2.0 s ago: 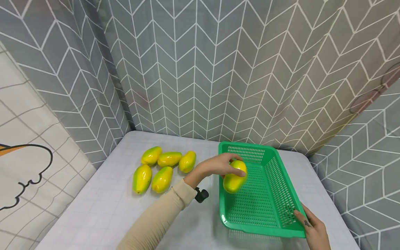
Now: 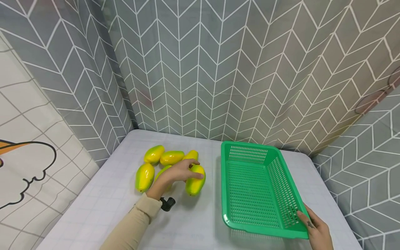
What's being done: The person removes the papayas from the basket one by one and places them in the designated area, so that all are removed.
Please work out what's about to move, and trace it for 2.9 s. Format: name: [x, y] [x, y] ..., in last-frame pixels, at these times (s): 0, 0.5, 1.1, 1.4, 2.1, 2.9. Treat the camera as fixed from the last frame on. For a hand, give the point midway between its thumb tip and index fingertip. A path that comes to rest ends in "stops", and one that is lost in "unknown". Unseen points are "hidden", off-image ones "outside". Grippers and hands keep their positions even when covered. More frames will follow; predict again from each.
yellow-green papaya: [195, 180] [191, 181] [187, 183] [185, 183] stops
left hand: [200, 172] [196, 173] [193, 179] [190, 181] [188, 180] [189, 170]

